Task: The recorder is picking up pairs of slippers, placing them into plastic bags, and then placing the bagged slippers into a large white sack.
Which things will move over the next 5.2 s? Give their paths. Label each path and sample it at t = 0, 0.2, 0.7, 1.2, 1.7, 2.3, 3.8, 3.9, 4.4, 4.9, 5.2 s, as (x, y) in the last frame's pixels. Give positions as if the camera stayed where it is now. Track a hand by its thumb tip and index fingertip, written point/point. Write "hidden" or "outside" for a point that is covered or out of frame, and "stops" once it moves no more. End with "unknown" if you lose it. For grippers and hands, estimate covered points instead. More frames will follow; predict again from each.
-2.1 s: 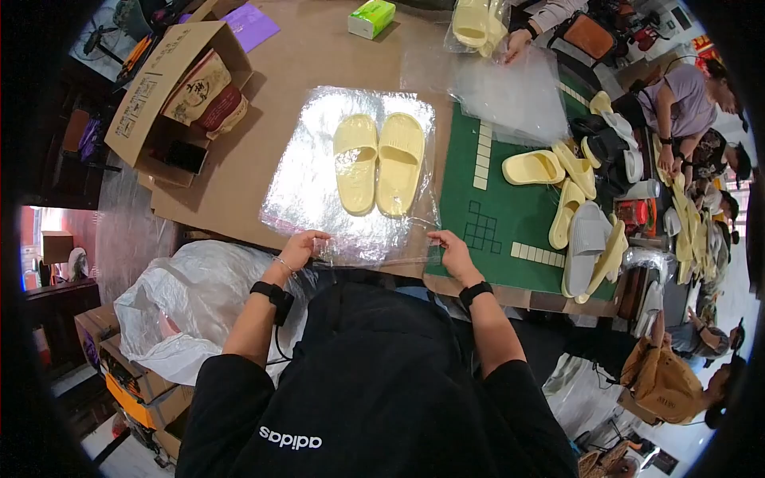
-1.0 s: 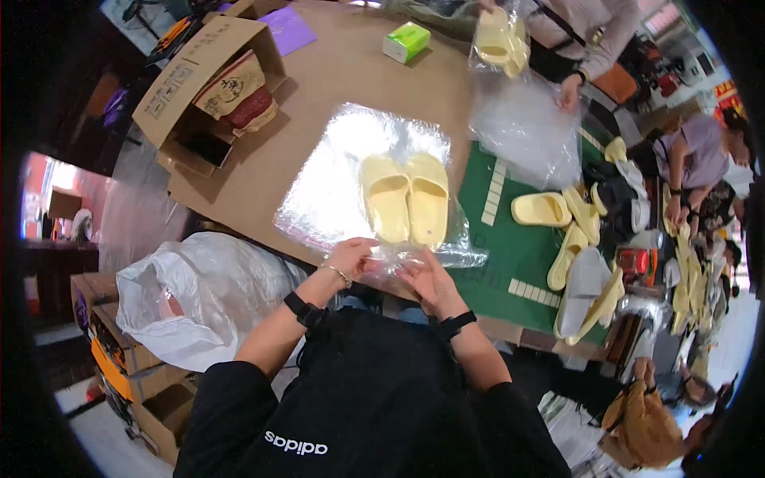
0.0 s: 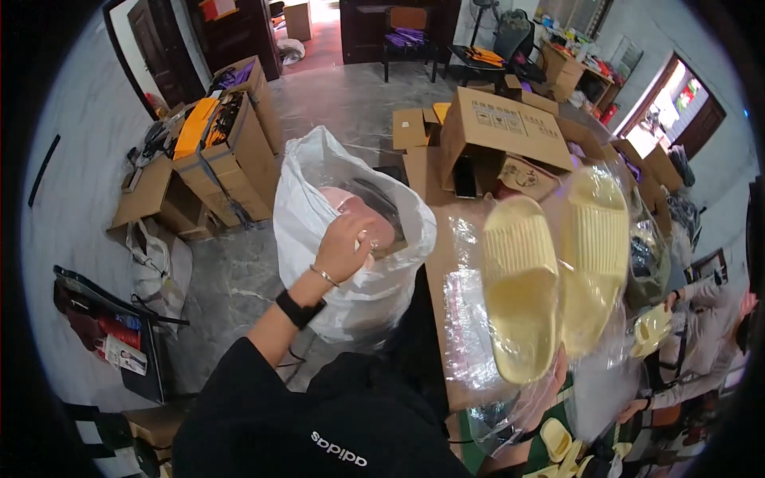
bagged pair of yellow slippers: (557, 277) (448, 167) (364, 198) (348, 231) (343, 231) (356, 235) hidden hidden hidden hidden hidden
pair of yellow slippers: hidden hidden hidden hidden hidden hidden outside outside (541, 434) (516, 412) (505, 410)
large white woven sack: (349, 245) (339, 237) (334, 237) (356, 234) (363, 244) (353, 247) (360, 231) stops
left hand: (364, 231)/(366, 222) (344, 257)/(334, 257) (303, 267)/(307, 258) (294, 290)/(300, 285) (280, 255)/(279, 249) (350, 273)/(382, 241) (519, 416)/(529, 414) (515, 424)/(524, 420) (516, 388)/(519, 380) (482, 355)/(496, 343) (453, 348)/(481, 335)
right hand: (563, 353)/(550, 336) (513, 263)/(497, 235) (410, 218)/(406, 210) (391, 237)/(387, 240) (399, 258)/(417, 260) (419, 316)/(415, 309) outside outside (510, 436)/(519, 441) (506, 435)/(522, 438) (506, 420)/(519, 423)

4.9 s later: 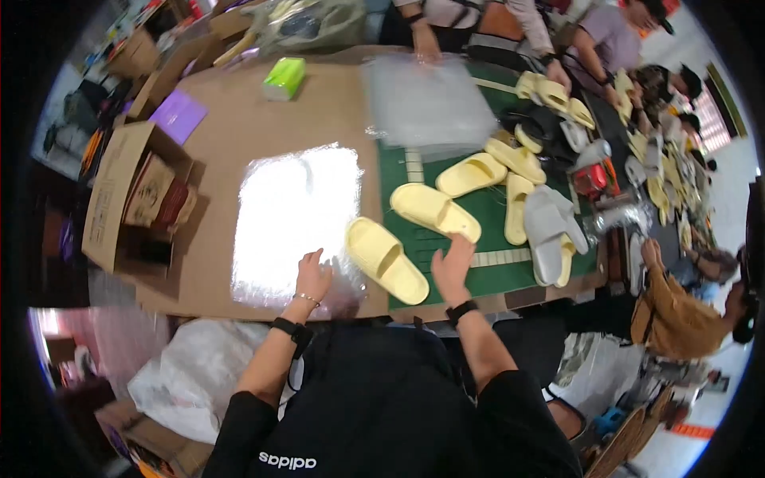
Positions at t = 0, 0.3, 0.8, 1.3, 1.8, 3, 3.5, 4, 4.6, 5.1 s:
pair of yellow slippers: (411, 237) (411, 239) (402, 244) (427, 278) (408, 303) (398, 291) (367, 245) (334, 213) stops
clear plastic bag: (299, 227) (299, 227) (299, 227) (310, 225) (317, 225) (331, 217) (342, 223) (324, 220) (338, 226) (334, 227)
left hand: (329, 268)/(319, 248) (317, 298)/(305, 265) (311, 284)/(311, 269) (338, 270)/(345, 243) (351, 240)/(353, 233) (344, 250)/(346, 231) (374, 265)/(382, 241) (371, 287)/(368, 257) (330, 283)/(334, 292) (329, 293)/(334, 299)
right hand: (439, 253)/(450, 234) (424, 241)/(434, 222) (409, 249)/(414, 241) (434, 281)/(436, 262) (415, 300)/(411, 288) (409, 294)/(411, 290) (368, 252)/(372, 249) (353, 229)/(354, 212) (400, 247)/(413, 238) (384, 249)/(390, 249)

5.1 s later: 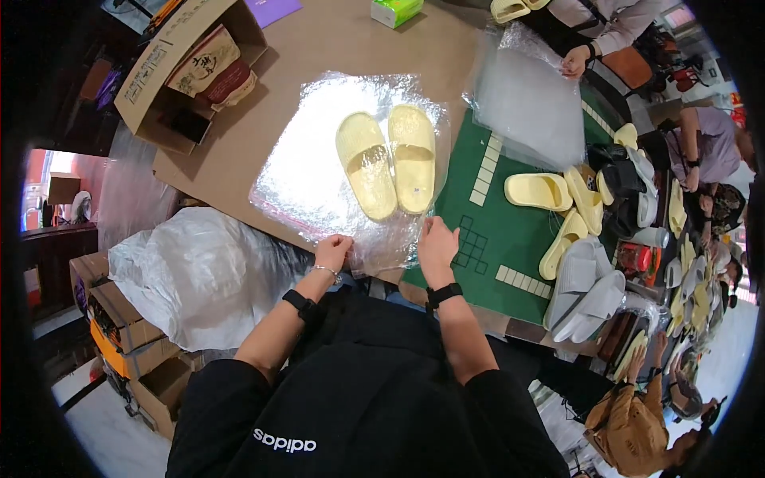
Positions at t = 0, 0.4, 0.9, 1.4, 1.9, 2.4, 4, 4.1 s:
pair of yellow slippers: (388, 163) (388, 163) (392, 178) (397, 181) (395, 192) (422, 181) (182, 275) (179, 277)
clear plastic bag: (385, 176) (387, 177) (390, 191) (390, 186) (400, 194) (424, 185) (184, 276) (180, 279)
left hand: (350, 238)/(352, 246) (342, 237)/(344, 245) (323, 253)/(330, 252) (328, 246)/(327, 253) (363, 249)/(363, 255) (188, 313)/(190, 301) (166, 349)/(160, 336) (164, 346)/(157, 334)
right hand: (425, 220)/(430, 223) (444, 224)/(445, 226) (455, 255)/(452, 246) (450, 250)/(449, 251) (427, 240)/(414, 235) (453, 213)/(452, 202) (187, 317)/(181, 289) (184, 317)/(181, 289)

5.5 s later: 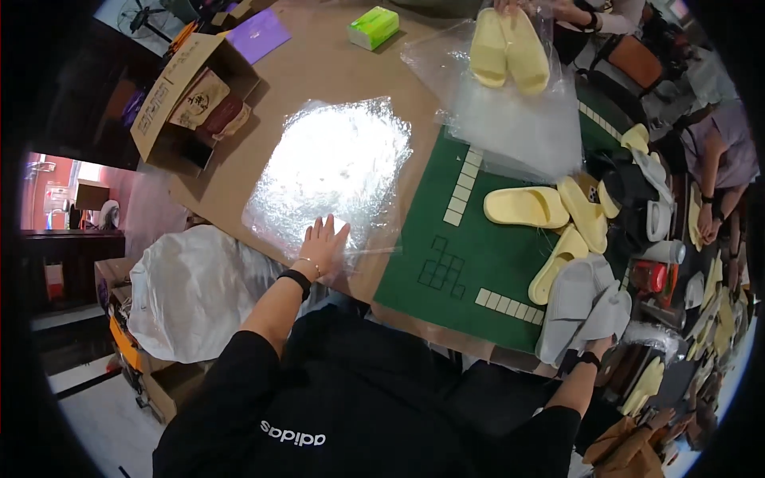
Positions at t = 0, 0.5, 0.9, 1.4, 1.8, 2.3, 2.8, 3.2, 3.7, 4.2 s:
pair of grey slippers: (586, 313) (491, 298) (434, 283) (389, 305) (391, 274) (371, 220) (360, 201) (360, 201) (359, 207) (354, 209)
clear plastic bag: (335, 185) (333, 187) (337, 191) (356, 190) (356, 203) (351, 215) (359, 213) (376, 213) (367, 219) (361, 221)
left hand: (332, 259)/(346, 226) (336, 254)/(343, 222) (327, 235)/(341, 218) (350, 236)/(360, 218) (364, 256)/(380, 239) (373, 307)/(394, 292) (331, 274)/(326, 241) (337, 265)/(334, 273) (307, 264)/(306, 261) (294, 276)/(304, 267)
right hand: (609, 325)/(606, 320) (501, 324)/(508, 313) (440, 296)/(450, 288) (408, 318)/(409, 302) (389, 282)/(397, 269) (374, 226)/(387, 222) (373, 269)/(381, 251) (431, 277)/(442, 276) (412, 278)/(418, 278) (408, 298)/(403, 288)

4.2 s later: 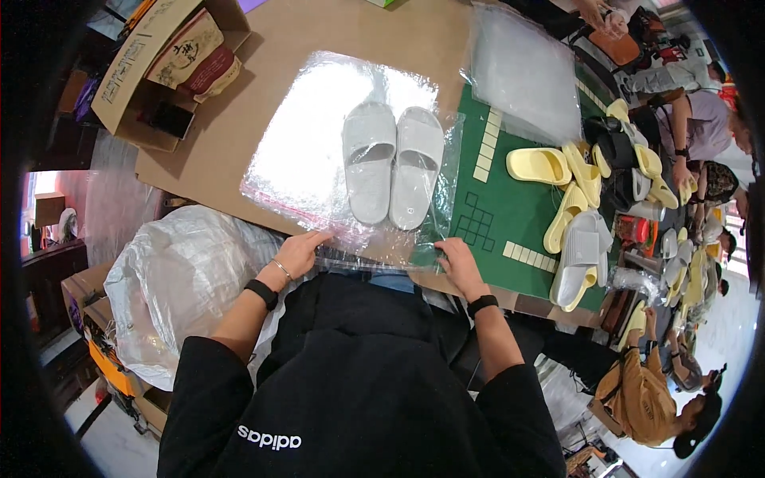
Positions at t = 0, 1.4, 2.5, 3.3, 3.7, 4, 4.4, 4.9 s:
pair of grey slippers: (393, 165) (396, 159) (396, 124) (57, 300) (139, 333) (132, 318) (163, 273) (167, 258)
clear plastic bag: (390, 179) (396, 165) (398, 126) (58, 299) (144, 332) (136, 320) (167, 275) (169, 260)
large white woven sack: (185, 290) (185, 290) (185, 290) (174, 317) (156, 322) (155, 318) (160, 316) (151, 335)
left hand: (318, 246)/(330, 234) (354, 227)/(368, 206) (128, 341)/(124, 327) (192, 344)/(184, 334) (193, 369)/(189, 361) (143, 334)/(112, 308) (220, 303)/(194, 257) (227, 204)/(202, 182)
right hand: (444, 257)/(439, 247) (404, 240)/(394, 214) (458, 159)/(441, 141) (59, 256)/(52, 231) (189, 304)/(175, 317) (185, 266)/(155, 256) (167, 225)/(179, 221) (150, 241)/(163, 237)

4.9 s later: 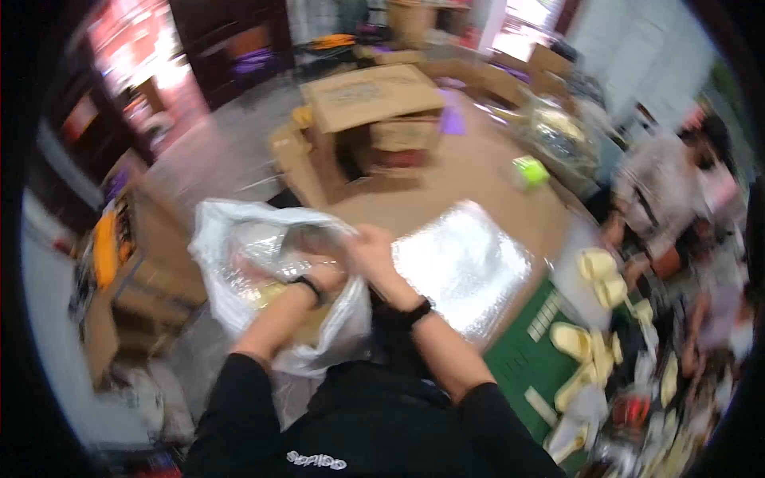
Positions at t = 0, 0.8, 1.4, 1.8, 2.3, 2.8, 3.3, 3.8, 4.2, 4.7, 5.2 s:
pair of grey slippers: (577, 421) (577, 421) (579, 408) (519, 378) (494, 372) (489, 362) (493, 360) (488, 362) (490, 402) (475, 395) (490, 377)
clear plastic bag: (464, 269) (464, 269) (464, 269) (464, 269) (464, 269) (464, 269) (464, 269) (458, 275) (469, 282) (475, 291) (484, 293)
large white woven sack: (287, 284) (359, 295) (424, 301) stops
left hand: (369, 256)/(360, 228) (456, 284)/(455, 247) (448, 346)/(457, 323) (448, 347)/(458, 330) (451, 362)/(466, 339) (424, 330)/(444, 295) (416, 324)/(435, 310) (417, 308)/(428, 302) (452, 317)/(457, 313) (468, 321)/(474, 315) (477, 331)/(491, 321)
right hand: (342, 231)/(347, 238) (548, 413)/(560, 414) (563, 400)/(563, 405) (502, 368)/(506, 366) (493, 391)/(514, 385) (485, 370)/(500, 366) (488, 364)/(504, 360) (489, 367)/(500, 363) (500, 412)/(508, 399) (486, 404)/(494, 391) (497, 395)/(505, 379)

